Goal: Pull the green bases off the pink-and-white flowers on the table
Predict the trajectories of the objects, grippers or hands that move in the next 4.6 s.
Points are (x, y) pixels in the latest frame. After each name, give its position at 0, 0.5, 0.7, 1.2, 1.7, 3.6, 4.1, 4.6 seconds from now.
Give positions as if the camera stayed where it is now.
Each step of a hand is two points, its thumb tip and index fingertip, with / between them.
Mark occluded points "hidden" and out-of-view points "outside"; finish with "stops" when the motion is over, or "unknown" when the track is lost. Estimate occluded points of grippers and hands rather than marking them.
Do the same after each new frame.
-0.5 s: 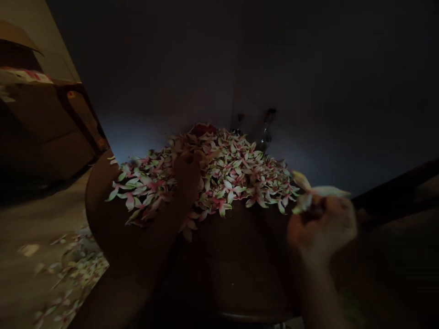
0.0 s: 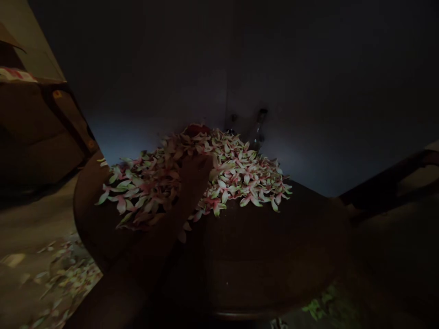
pink-and-white flower: hidden hidden hidden hidden hidden hidden (223, 173) (232, 175)
left hand: (211, 158)/(211, 169) (215, 162)/(213, 173) (214, 164)/(214, 172) (233, 180)/(237, 176) (234, 182)/(238, 179) (214, 161)/(212, 159) (224, 170)/(221, 176) (231, 178)/(230, 173)

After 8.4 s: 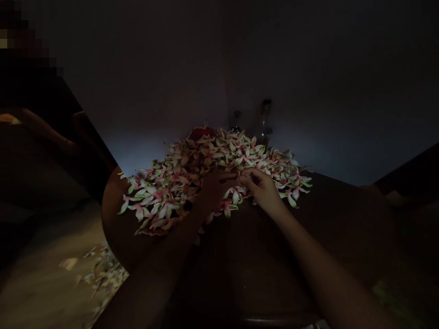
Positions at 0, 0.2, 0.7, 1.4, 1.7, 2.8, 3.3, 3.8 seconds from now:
pink-and-white flower: (239, 175) (239, 175) (239, 175) (239, 175) (240, 175) (256, 170) (236, 178) (253, 175)
left hand: (238, 180)/(239, 177) (238, 180)/(239, 178) (238, 179)/(240, 178) (237, 175)/(239, 177) (220, 168)/(222, 177) (212, 161)/(213, 167) (234, 175)/(232, 172) (229, 173)/(225, 177)
right hand: (239, 177)/(240, 179) (240, 177)/(240, 179) (240, 177)/(240, 179) (241, 177)/(241, 181) (242, 176)/(242, 180) (254, 169)/(246, 180) (234, 180)/(234, 174) (248, 172)/(246, 171)

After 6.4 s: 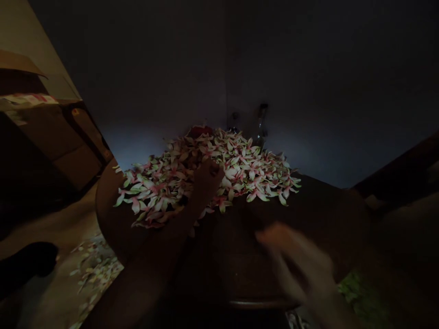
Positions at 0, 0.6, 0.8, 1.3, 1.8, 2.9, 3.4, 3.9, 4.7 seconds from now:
pink-and-white flower: hidden (239, 177) (241, 178) (242, 178) (240, 177) (287, 171) hidden hidden hidden
left hand: (222, 168)/(217, 173) (238, 185)/(240, 178) (241, 185)/(241, 178) (243, 185)/(242, 179) (238, 182)/(239, 180) unknown
right hand: (255, 227)/(244, 215) (238, 180)/(241, 180) (240, 180)/(243, 181) (241, 179)/(245, 181) (243, 181)/(240, 180) (270, 207)/(271, 199) outside outside/(288, 328) (245, 181)/(248, 181)

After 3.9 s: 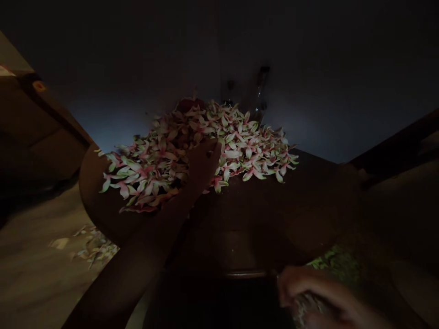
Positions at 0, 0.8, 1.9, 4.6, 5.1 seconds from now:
pink-and-white flower: hidden (243, 157) (255, 151) hidden hidden
left hand: (220, 144)/(222, 146) (243, 165)/(242, 155) (212, 148)/(214, 152) (204, 197)/(208, 196) (204, 198)/(208, 195)
right hand: (299, 316)/(282, 294) (242, 158)/(245, 158) (265, 148)/(265, 155) unknown

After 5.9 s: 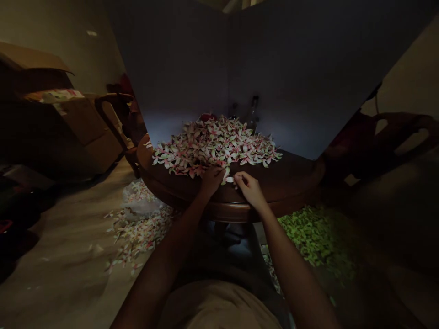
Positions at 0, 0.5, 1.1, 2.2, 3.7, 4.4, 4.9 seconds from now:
pink-and-white flower: (227, 176) (233, 182) (232, 183) (232, 184) (242, 178) (275, 195) hidden
left hand: (225, 170)/(226, 172) (232, 180)/(232, 177) (232, 180)/(233, 178) (233, 180)/(235, 181) (222, 174)/(223, 177) (214, 171)/(217, 172) (216, 170)/(219, 173)
right hand: (235, 177)/(233, 179) (233, 179)/(233, 181) (233, 179)/(235, 180) (235, 181)/(232, 185) (244, 178)/(242, 182) (280, 205)/(278, 209) unknown

